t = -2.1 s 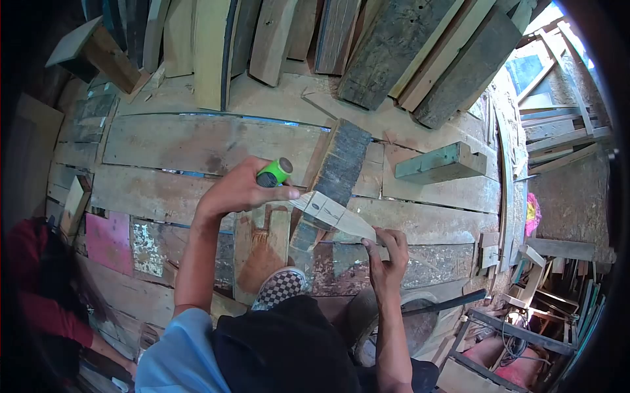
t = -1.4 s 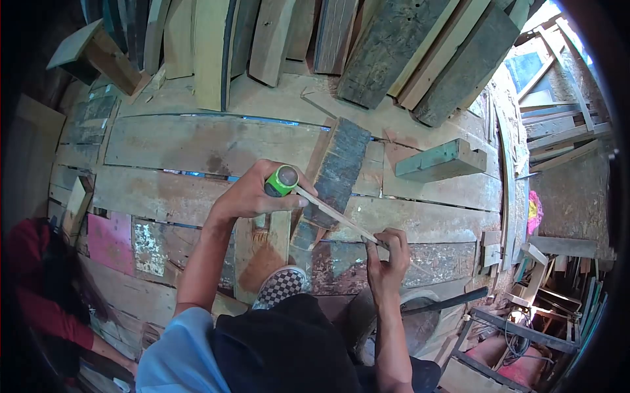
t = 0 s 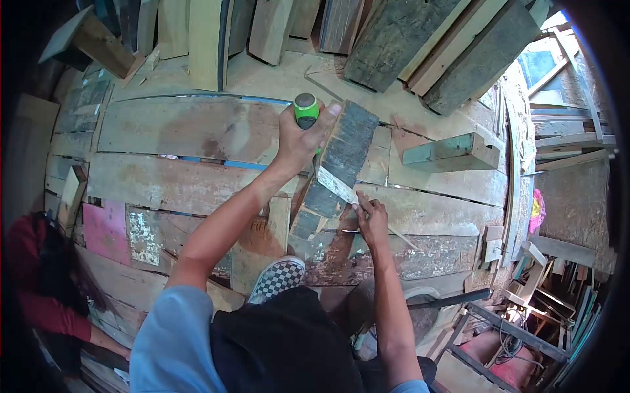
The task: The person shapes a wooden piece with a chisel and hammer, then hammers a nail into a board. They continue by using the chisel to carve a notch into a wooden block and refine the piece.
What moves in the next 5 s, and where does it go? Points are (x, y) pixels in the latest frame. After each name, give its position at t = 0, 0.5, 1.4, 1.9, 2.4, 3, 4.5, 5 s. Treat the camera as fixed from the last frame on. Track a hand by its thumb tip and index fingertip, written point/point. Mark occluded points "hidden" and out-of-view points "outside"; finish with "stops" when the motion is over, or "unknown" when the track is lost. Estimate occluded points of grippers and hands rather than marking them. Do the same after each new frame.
green-handled chisel: (306, 118) (320, 123) (313, 154) (296, 158) (303, 150) (311, 148) (328, 156) (353, 123)
left hand: (334, 108)/(322, 115) (349, 118)/(335, 125) (342, 156)/(329, 158) (324, 155)/(316, 157) (330, 146)/(320, 150) (338, 148)/(327, 152) (355, 161)/(341, 155) (382, 124)/(360, 129)

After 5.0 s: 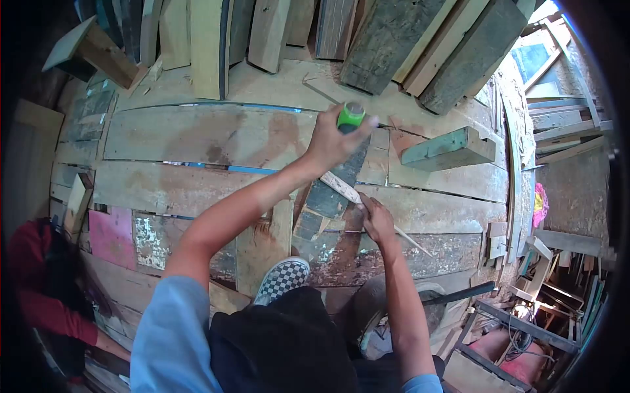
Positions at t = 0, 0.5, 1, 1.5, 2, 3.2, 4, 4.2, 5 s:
green-handled chisel: (348, 122) (343, 89) (341, 97) (336, 104) (341, 110) (361, 117) (356, 116) (356, 116) (352, 114)
left hand: (374, 120)/(355, 127) (371, 78)/(353, 94) (369, 90)/(357, 99) (364, 97)/(347, 111) (367, 109)/(355, 114) (385, 121)/(370, 125) (383, 118)/(368, 122) (383, 119)/(368, 123) (378, 113)/(364, 125)

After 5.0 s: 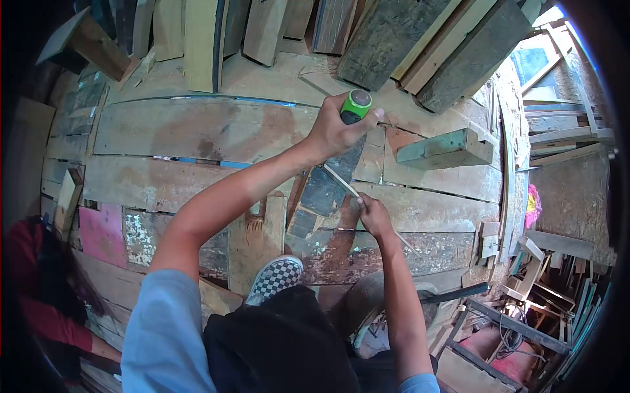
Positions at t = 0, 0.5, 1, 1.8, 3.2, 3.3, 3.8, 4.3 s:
green-handled chisel: (352, 112) (358, 128) (347, 119) (339, 121) (335, 119) (350, 128) (389, 160) (425, 187)
thin sword-shaped wooden piece: (355, 194) (355, 194) (356, 192) (352, 196) (323, 179) (315, 197) (379, 180) (377, 190)
left hand: (380, 112)/(364, 124) (381, 131)/(363, 136) (372, 120)/(359, 125) (361, 121)/(348, 130) (355, 129)/(342, 128) (361, 139)/(349, 132) (380, 171)/(383, 156) (375, 202)/(390, 180)
right hand: (359, 199)/(356, 191) (358, 198)/(354, 189) (365, 204)/(356, 188) (364, 210)/(359, 194) (334, 174)/(355, 152) (367, 173)/(389, 152) (401, 163)/(422, 154) (468, 193)/(482, 180)

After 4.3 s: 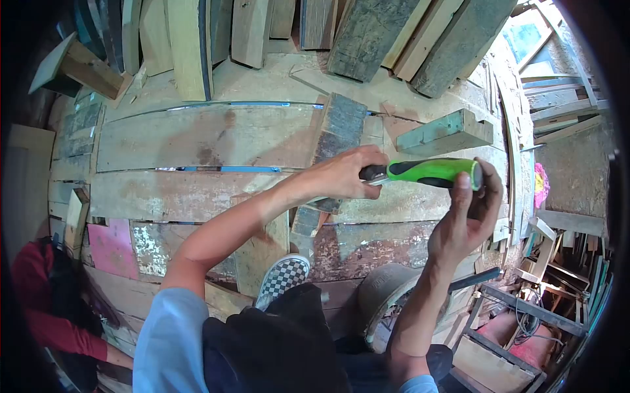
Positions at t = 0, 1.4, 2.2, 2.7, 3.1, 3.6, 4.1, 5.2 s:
green-handled chisel: (418, 172) (391, 196) (398, 188) (394, 187) (390, 184) (386, 183) (387, 185) (380, 183)
thin sword-shaped wooden piece: (374, 181) (272, 162) (277, 161) (273, 163) (270, 163) stops
left hand: (373, 193)/(387, 169) (311, 178)/(326, 168) (321, 177)/(326, 171) (322, 178)/(327, 171) (322, 178)/(325, 172) (323, 178)/(325, 173) (321, 178)/(323, 173) (317, 179)/(326, 173)
right hand: (464, 174)/(479, 159) (403, 189)/(404, 187) (418, 183)/(410, 189) (418, 181)/(409, 186) (418, 179)/(408, 184) (412, 179)/(405, 184) (420, 181)/(407, 186) (403, 175)/(398, 180)

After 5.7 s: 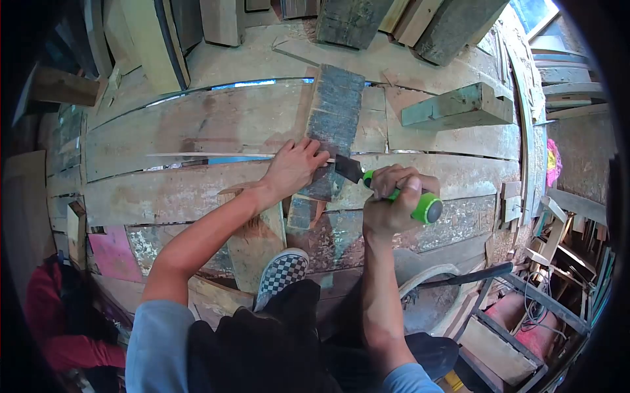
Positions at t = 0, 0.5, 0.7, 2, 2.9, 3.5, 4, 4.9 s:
green-handled chisel: (382, 186) (380, 183) (389, 184) (378, 162) (376, 155) (385, 124) (375, 146) (367, 150)
left hand: (310, 168)/(318, 159) (311, 166)/(319, 159) (311, 165)/(319, 158) (316, 157)/(331, 132) stops
right hand: (413, 178)/(408, 182) (411, 173)/(405, 179) (429, 178)/(420, 182) (401, 147)/(396, 152) (407, 135)/(402, 143) (414, 85)/(413, 94) (398, 118)/(397, 128) (387, 128)/(385, 135)

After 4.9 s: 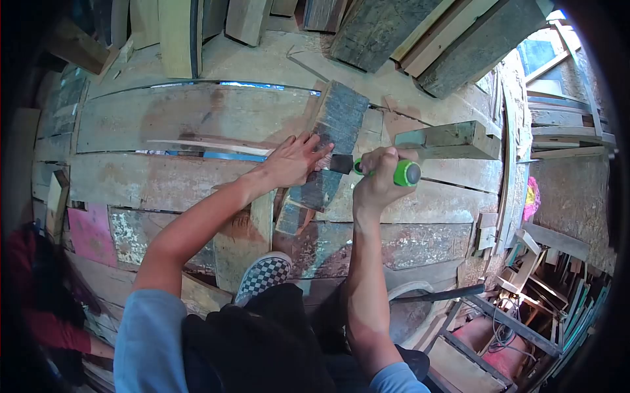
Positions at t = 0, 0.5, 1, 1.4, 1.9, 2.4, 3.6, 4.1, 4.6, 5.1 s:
green-handled chisel: (372, 167) (368, 190) (386, 181) (388, 183) (387, 181) (387, 176) (387, 163) (380, 177) (378, 176) (396, 180)
left hand: (314, 167)/(332, 145) (313, 167)/(332, 145) (312, 169)/(330, 145) (315, 167)/(331, 145) (314, 167)/(331, 144) (312, 168)/(329, 145) (310, 166)/(332, 144) (306, 166)/(333, 143) (350, 158)/(359, 117) (398, 197)/(405, 170)
right hand: (393, 150)/(389, 157) (390, 187)/(383, 188) (417, 168)/(407, 175) (425, 179)/(414, 186) (422, 176)/(414, 183) (420, 166)/(410, 176) (405, 145)/(407, 152) (395, 162)/(394, 167) (387, 158)/(388, 164) (358, 162)/(371, 154)

